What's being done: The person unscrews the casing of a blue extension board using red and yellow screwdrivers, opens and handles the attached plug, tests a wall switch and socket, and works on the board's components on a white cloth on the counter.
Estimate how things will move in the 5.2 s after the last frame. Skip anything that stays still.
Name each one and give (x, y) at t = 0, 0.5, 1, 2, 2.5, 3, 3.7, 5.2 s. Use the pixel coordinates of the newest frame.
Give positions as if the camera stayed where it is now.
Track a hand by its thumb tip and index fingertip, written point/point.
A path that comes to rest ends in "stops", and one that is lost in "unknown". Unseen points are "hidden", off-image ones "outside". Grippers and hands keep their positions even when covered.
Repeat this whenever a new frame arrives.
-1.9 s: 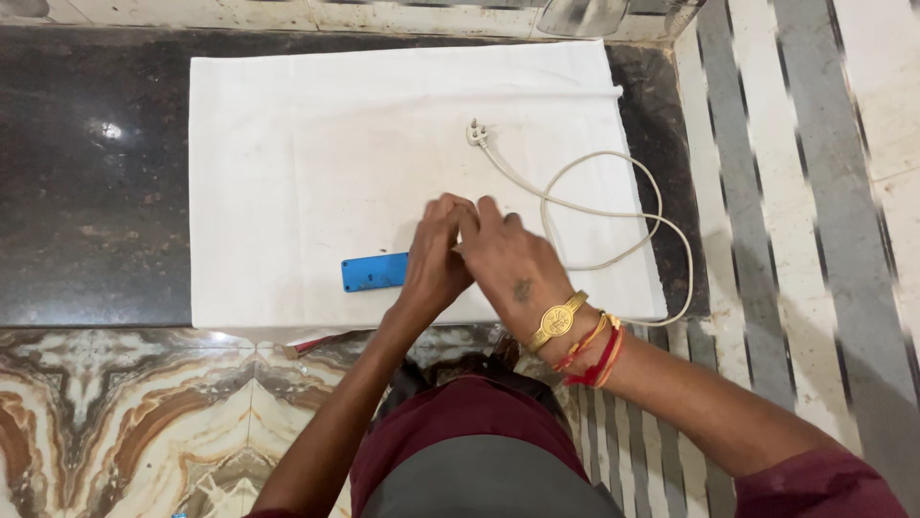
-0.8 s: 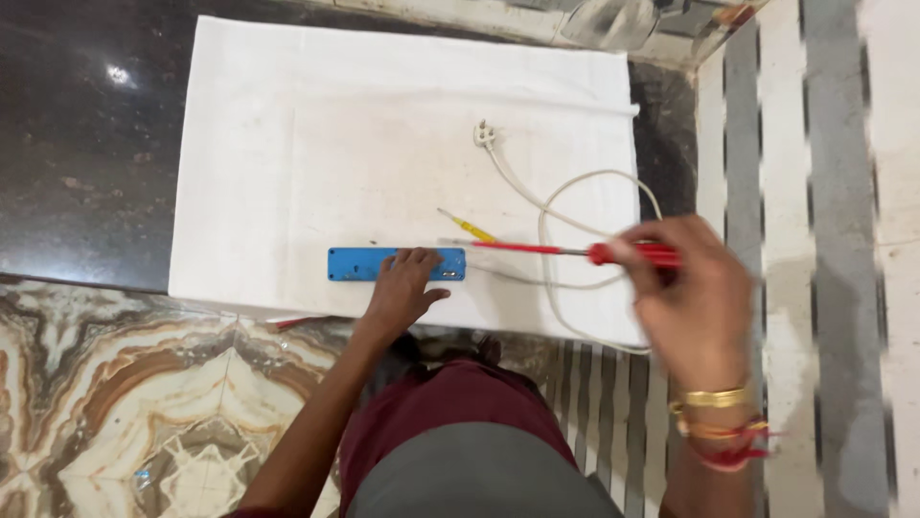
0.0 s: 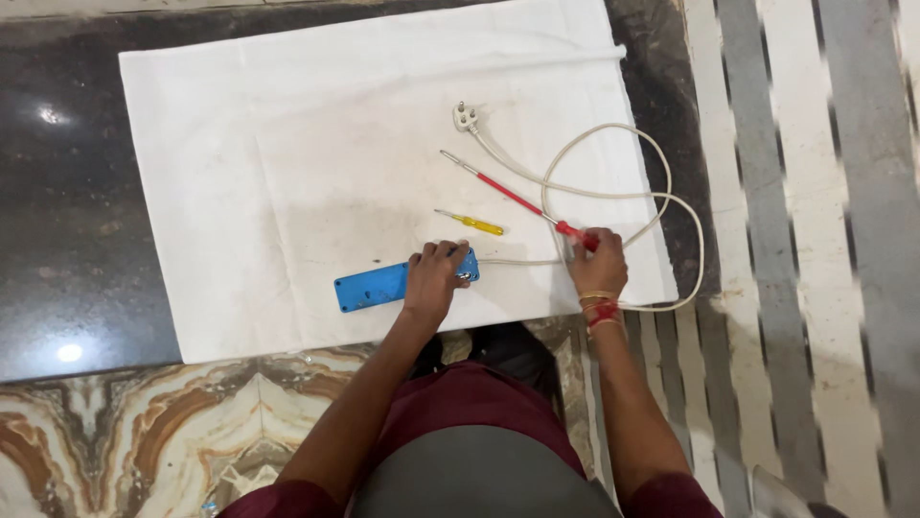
small yellow screwdriver: (471, 222) (477, 219) (519, 272) (505, 267) (500, 269) (491, 276) (500, 280) (489, 272)
right hand: (572, 223)/(584, 216) (484, 221)/(493, 208) (539, 263)/(538, 250) (518, 254)/(530, 255) (507, 258)/(527, 269) (492, 263)/(516, 281) (508, 268)/(528, 290) (499, 274)/(497, 257)

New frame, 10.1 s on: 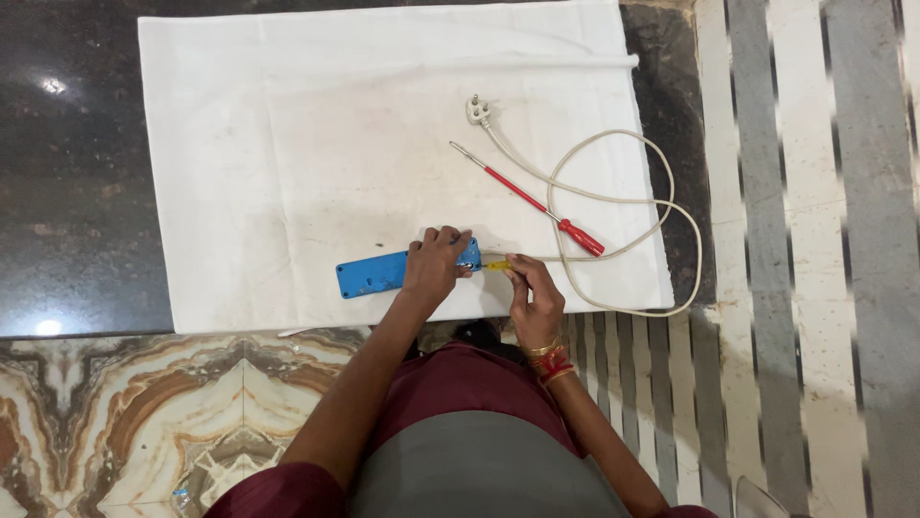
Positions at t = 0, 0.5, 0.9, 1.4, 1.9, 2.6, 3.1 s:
small yellow screwdriver: (494, 265) (486, 267) (478, 273) (479, 271) (485, 264) stops
right hand: (511, 265)/(509, 250) (503, 273)/(493, 260) (470, 283)/(475, 266) (472, 279)/(471, 261) (491, 266)/(483, 240) (484, 270)/(482, 250) (498, 271)/(493, 251)

